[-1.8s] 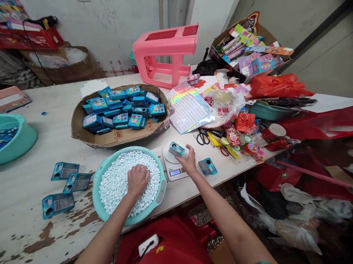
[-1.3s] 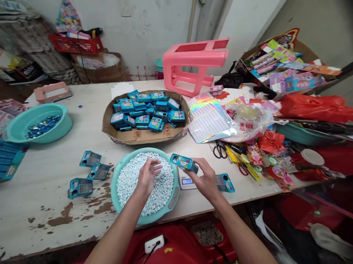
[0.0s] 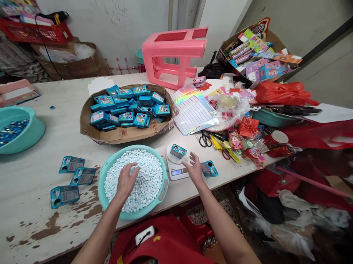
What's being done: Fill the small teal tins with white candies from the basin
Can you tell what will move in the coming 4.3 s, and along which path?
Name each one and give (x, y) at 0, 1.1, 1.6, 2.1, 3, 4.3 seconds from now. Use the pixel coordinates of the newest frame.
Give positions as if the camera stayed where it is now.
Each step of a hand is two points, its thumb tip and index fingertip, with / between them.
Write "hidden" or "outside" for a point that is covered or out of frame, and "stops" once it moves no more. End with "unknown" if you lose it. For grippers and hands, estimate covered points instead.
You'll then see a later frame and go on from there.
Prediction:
small teal tin: (178, 151) (184, 153) (170, 175) (166, 171) hidden (46, 183)
small teal tin: (209, 169) (209, 169) (209, 169) (209, 169) (208, 169) (142, 184)
left hand: (138, 168)/(138, 165) (186, 159)/(188, 152) (149, 156)/(162, 158) (141, 171)/(141, 160) unknown
right hand: (184, 162)/(191, 154) (203, 197)/(206, 189) (172, 182)/(175, 172) (161, 180)/(165, 170) (203, 169)/(213, 168) (139, 187)/(140, 178)

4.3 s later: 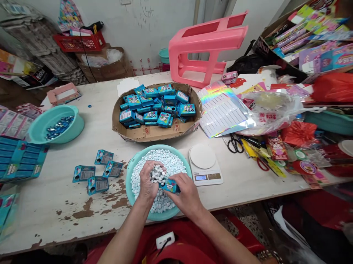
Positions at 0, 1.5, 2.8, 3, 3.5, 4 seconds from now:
small teal tin: (169, 186) (169, 181) (182, 177) (181, 179) (175, 178) (172, 178)
left hand: (154, 164)/(156, 167) (157, 158)/(160, 165) (176, 169)/(174, 168) (168, 165)/(166, 169) (159, 157)/(160, 162) (157, 157)/(158, 161)
right hand: (167, 189)/(168, 180) (163, 185)/(166, 174) (180, 184)/(183, 172) (179, 183)/(182, 173) (172, 181)/(172, 172) (169, 182)/(169, 173)

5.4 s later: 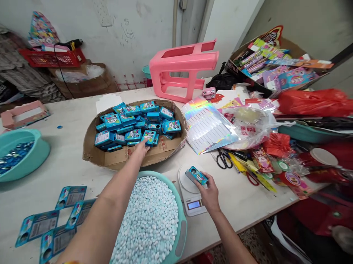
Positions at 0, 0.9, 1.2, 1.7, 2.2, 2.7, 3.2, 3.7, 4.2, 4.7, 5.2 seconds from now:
small teal tin: (149, 137) outside (201, 251) (170, 242) (147, 252) (148, 242) (147, 251) (148, 248) (146, 243) (166, 243) (158, 240)
left hand: (151, 134)/(147, 136) (153, 213)/(153, 204) (151, 200)/(146, 197) (140, 210)/(142, 208) (121, 221)/(127, 219) (123, 209)/(130, 212) (122, 212)/(128, 213) (125, 212)/(130, 215) (130, 216)/(135, 217) (160, 197)/(157, 193) (136, 207)/(138, 211)
right hand: (198, 180)/(204, 171) outside/(198, 241) (201, 247)/(201, 223) (166, 243)/(170, 224) (146, 247)/(148, 233) (145, 244)/(146, 227) (143, 247)/(145, 229) (143, 246)/(146, 229) (143, 244)/(146, 226) (166, 250)/(171, 230) (157, 240)/(159, 227)

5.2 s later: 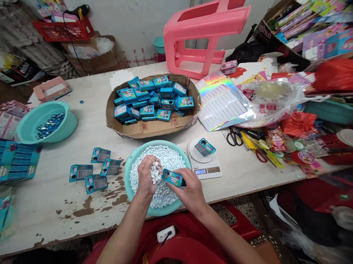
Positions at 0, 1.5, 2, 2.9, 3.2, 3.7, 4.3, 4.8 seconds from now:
small teal tin: (205, 147) (205, 147) (205, 147) (193, 155) (170, 168) (171, 165) (209, 151) (208, 150)
small teal tin: (173, 178) (168, 174) (220, 177) (243, 172) stops
left hand: (155, 157)/(157, 161) (157, 150)/(156, 160) (157, 157)/(158, 164) (151, 152)/(155, 162) (151, 149)/(156, 162) (152, 145)/(157, 157) (137, 132)/(136, 130) (129, 116)/(124, 104)
right hand: (171, 182)/(173, 174) (166, 180)/(169, 169) (224, 183)/(229, 173) (194, 160)/(198, 152) (170, 176)/(173, 165) (170, 172)/(173, 161) (209, 154)/(216, 149) (214, 164)/(228, 158)

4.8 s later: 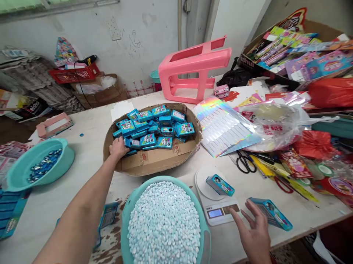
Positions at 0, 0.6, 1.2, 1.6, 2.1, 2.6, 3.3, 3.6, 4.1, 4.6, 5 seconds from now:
small teal tin: (129, 152) (157, 191) outside (220, 258) (179, 247) (179, 242) (180, 241) (178, 241) (177, 237) (200, 246) (185, 239)
left hand: (129, 150)/(124, 138) (152, 185)/(156, 184) (164, 221)/(156, 210) (168, 207)/(165, 209) (153, 227)/(154, 222) (156, 222)/(155, 221) (156, 224)/(154, 214) (156, 222)/(164, 230) (152, 217)/(165, 222) (180, 208)/(177, 207) (157, 216)/(159, 220)
right hand: (233, 210)/(248, 199) (201, 231)/(205, 212) outside outside/(225, 251) (176, 263)/(177, 245) (174, 260)/(176, 240) (173, 255)/(176, 235) (172, 254)/(175, 234) (174, 254)/(177, 231) (199, 259)/(202, 235) (182, 251)/(185, 232)

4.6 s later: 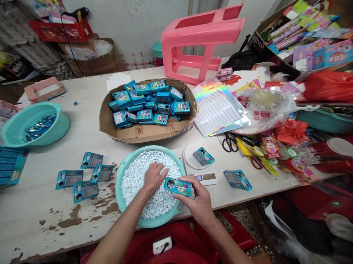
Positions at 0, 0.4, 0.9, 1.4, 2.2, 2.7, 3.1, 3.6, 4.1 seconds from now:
small teal tin: (204, 156) (204, 156) (204, 156) (204, 156) (204, 156) (204, 156) (204, 156) (174, 176) (165, 181)
small teal tin: (178, 187) (167, 183) (162, 184) (162, 185) (172, 193) (209, 201) (205, 203) stops
left hand: (167, 168)/(165, 168) (146, 165)/(147, 169) (143, 163)/(145, 169) (145, 161)/(149, 171) (140, 160)/(143, 170) (151, 166)/(150, 171) (150, 166)/(150, 170) (143, 159)/(147, 168) (140, 160)/(144, 167)
right hand: (175, 193)/(180, 180) (164, 190)/(168, 178) (157, 191)/(160, 180) (157, 189)/(161, 178) (168, 203)/(174, 187) (208, 207)/(212, 198) (210, 179)/(220, 168) (174, 185)/(176, 173) (162, 190)/(164, 177)

